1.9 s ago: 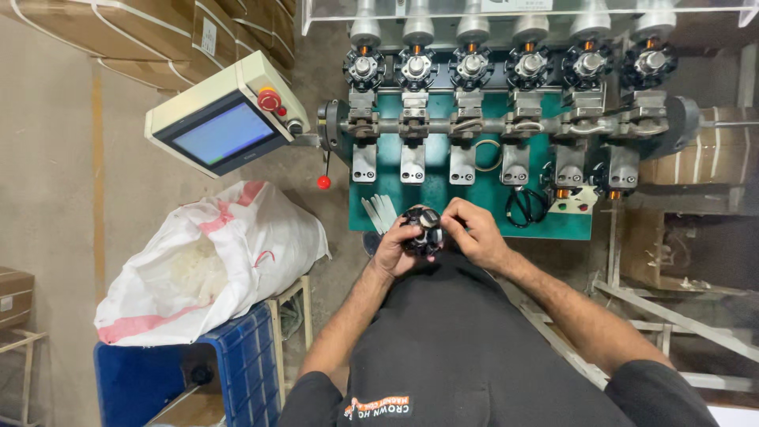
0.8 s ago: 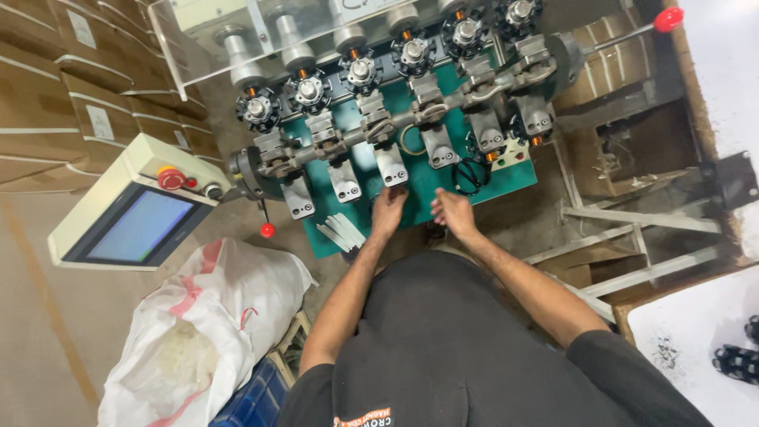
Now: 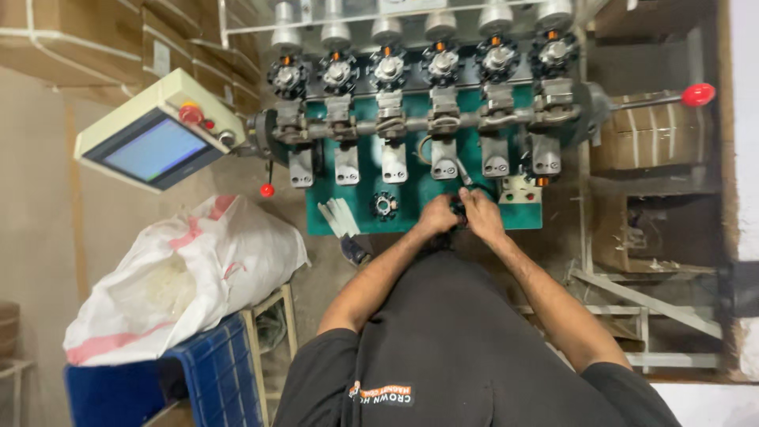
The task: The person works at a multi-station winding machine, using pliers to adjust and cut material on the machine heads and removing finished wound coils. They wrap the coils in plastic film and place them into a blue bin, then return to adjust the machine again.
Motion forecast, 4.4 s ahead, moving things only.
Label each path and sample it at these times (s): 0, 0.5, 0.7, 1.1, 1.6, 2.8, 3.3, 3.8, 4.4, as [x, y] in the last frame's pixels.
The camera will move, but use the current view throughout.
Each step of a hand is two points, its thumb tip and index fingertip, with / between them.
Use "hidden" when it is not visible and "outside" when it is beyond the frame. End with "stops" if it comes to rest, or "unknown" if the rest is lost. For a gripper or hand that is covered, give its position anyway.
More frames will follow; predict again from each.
black stator with copper coil: [458, 206] [393, 214] [374, 214] [368, 205] [323, 233] [364, 218] [353, 207] stops
white insulation strip: hidden hidden hidden hidden hidden [394, 190] [368, 205] [361, 206] [360, 203]
left hand: [466, 218]/[460, 196] [395, 208]/[398, 204] [378, 207]/[374, 199] [363, 195]/[372, 192] [322, 224]/[325, 223] [363, 217]/[367, 200] [360, 208]/[347, 188] [356, 209]/[340, 188] [360, 207]/[350, 188]
right hand: [456, 178]/[461, 191] [412, 210]/[410, 207] [393, 206]/[392, 201] [373, 211]/[370, 203] [362, 239]/[364, 246] [401, 194]/[404, 200] [366, 222]/[384, 211] [357, 222]/[374, 213] [365, 214]/[368, 219]

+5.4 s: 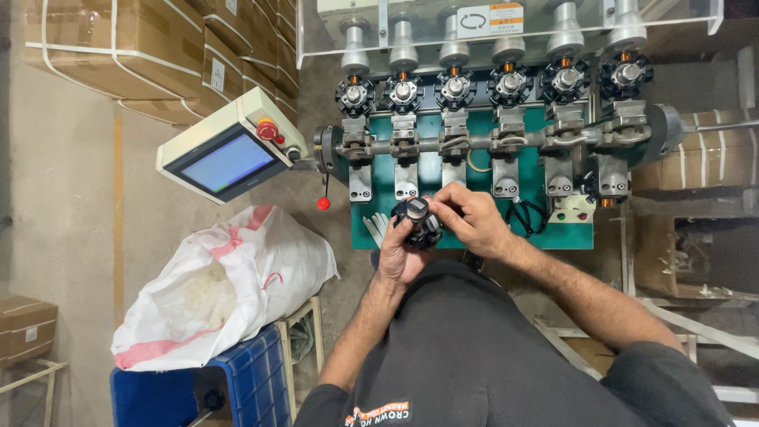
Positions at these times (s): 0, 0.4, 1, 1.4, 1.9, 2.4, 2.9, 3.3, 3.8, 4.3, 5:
black stator with copper coil: [416, 223] [424, 226] [431, 257] [428, 220] stops
black stator with copper coil: [601, 189] [601, 189] [601, 189] [601, 189] [601, 189] [570, 214] [461, 233] [423, 232] [416, 240] [394, 234] [364, 276]
left hand: [408, 221]/[418, 202] [423, 226]/[423, 208] [443, 251]/[439, 237] [437, 215]/[430, 197] [593, 177]/[595, 168] [583, 204]/[561, 182] [461, 216]/[466, 217] [408, 213]/[429, 217] [400, 218]/[422, 224] [400, 228]/[398, 218] [373, 276]/[366, 262]
right hand: [434, 207]/[437, 205] [453, 203]/[440, 211] [438, 252]/[442, 255] [465, 232]/[461, 234] [637, 184]/[609, 190] [566, 196]/[570, 218] [495, 234]/[493, 230] [460, 237]/[452, 228] [443, 236]/[430, 228] [413, 254]/[411, 248] [387, 237]/[388, 241]

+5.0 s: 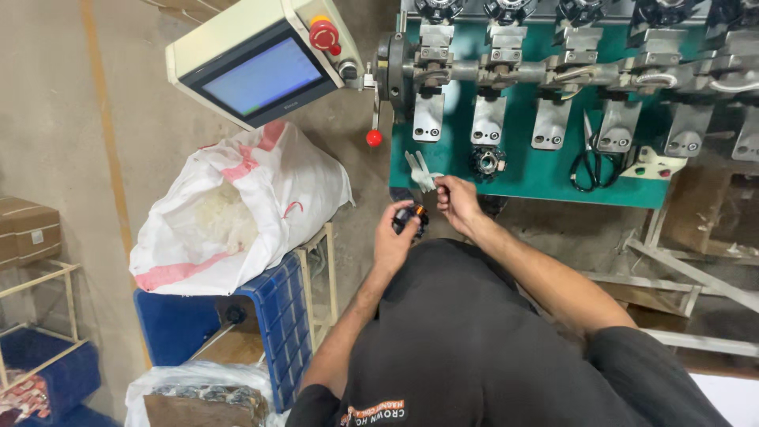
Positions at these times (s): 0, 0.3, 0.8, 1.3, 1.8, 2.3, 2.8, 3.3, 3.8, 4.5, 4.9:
black stator with copper coil: [410, 221] [431, 214] [427, 209] [437, 204] [450, 198] [491, 209] [510, 216] [486, 184] [501, 168] outside outside
white insulation strip: [427, 179] [442, 192] [448, 182] [456, 192] [466, 167] [496, 196] [515, 210] hidden hidden hidden hidden
left hand: [416, 219]/[409, 202] [437, 215]/[429, 196] [428, 217]/[430, 184] [433, 212]/[440, 161] [454, 208]/[448, 177] [482, 197]/[492, 181] [501, 221]/[508, 173] [491, 181]/[486, 163] [509, 162]/[499, 140] [528, 198]/[526, 199] [536, 190]/[534, 191]
right hand: [435, 176]/[436, 181] [460, 195]/[463, 204] [452, 185]/[448, 195] [464, 197]/[459, 209] [480, 177]/[476, 190] [518, 195]/[520, 198] [533, 226]/[531, 201] [494, 183]/[503, 174] [499, 146]/[499, 170] outside outside/[717, 426]

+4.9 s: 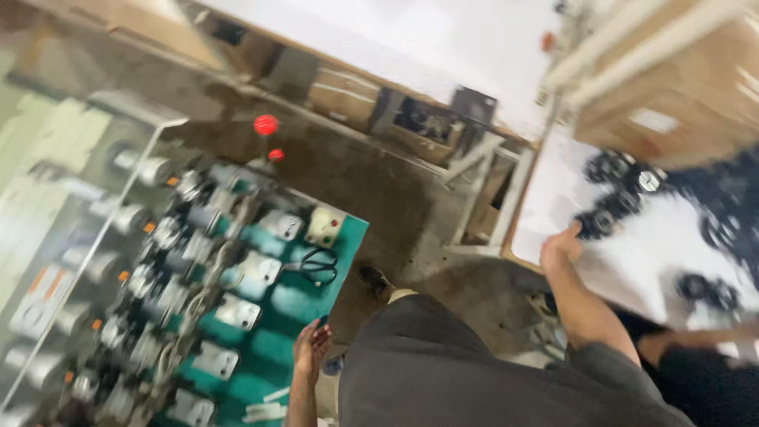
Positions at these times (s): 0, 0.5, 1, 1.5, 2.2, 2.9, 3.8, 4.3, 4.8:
left hand: [313, 317]/[320, 311] outside/[316, 424] outside outside outside outside outside outside outside
right hand: [576, 209]/[560, 228] [301, 305]/[288, 304] outside outside outside outside outside outside outside

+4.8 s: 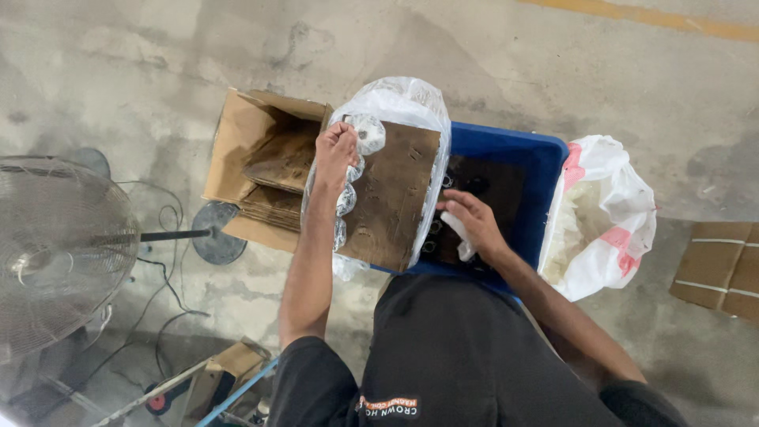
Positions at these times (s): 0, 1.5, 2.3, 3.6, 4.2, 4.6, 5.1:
plastic-wrapped stator core: [345, 199] [345, 199] [345, 199] [337, 198] [430, 223] [454, 248] hidden
bunch of clear plastic wrappers: [459, 235] [485, 254] [465, 256] [497, 263] [461, 261] [497, 271] [517, 235]
left hand: [355, 128]/[357, 133] [354, 178]/[351, 180] [349, 166]/[329, 166] [338, 197]/[333, 198] [391, 222]/[393, 229] [419, 252]/[417, 253] [326, 229]/[318, 233]
right hand: [452, 204]/[444, 194] [485, 243]/[488, 248] [429, 226]/[421, 218] [476, 230]/[476, 234] [440, 218]/[421, 208] [471, 235]/[476, 235] [497, 226]/[505, 225]

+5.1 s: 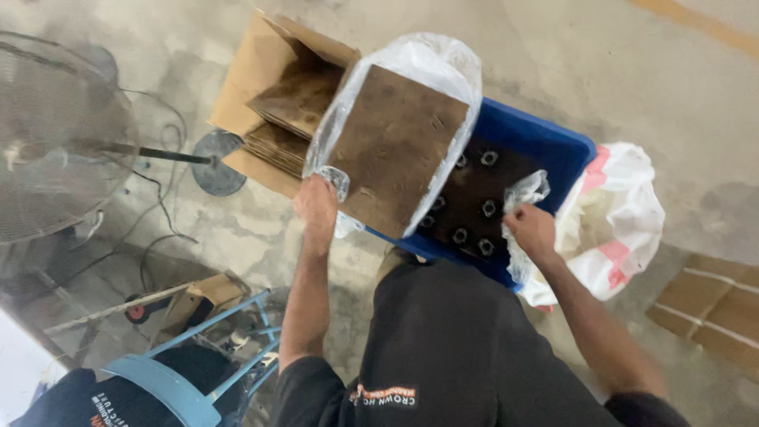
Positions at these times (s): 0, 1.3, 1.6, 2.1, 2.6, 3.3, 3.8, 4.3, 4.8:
plastic-wrapped stator core: [331, 184] [473, 215] [477, 222] [482, 235] hidden hidden hidden hidden hidden
bunch of clear plastic wrappers: [522, 225] [486, 260] [485, 257] [495, 260] [514, 247] hidden hidden hidden hidden
brown cardboard divider sheet: [393, 149] [393, 149] [393, 149] [393, 149] [393, 149] [390, 155] [378, 116] [277, 108] [298, 96]
left hand: [330, 178]/[321, 180] [452, 207]/[450, 209] [463, 208]/[459, 211] [447, 230]/[447, 221] [380, 220]/[397, 175] [358, 211]/[380, 178] [311, 182]/[319, 145] [279, 131]/[260, 118] [441, 155]/[432, 155]
right hand: [504, 212]/[512, 213] [474, 212]/[461, 213] [467, 220]/[462, 215] [493, 218]/[491, 221] [513, 227]/[512, 228] [532, 248]/[531, 245] [524, 259]/[515, 247] [604, 241]/[602, 240] [545, 200]/[543, 195]

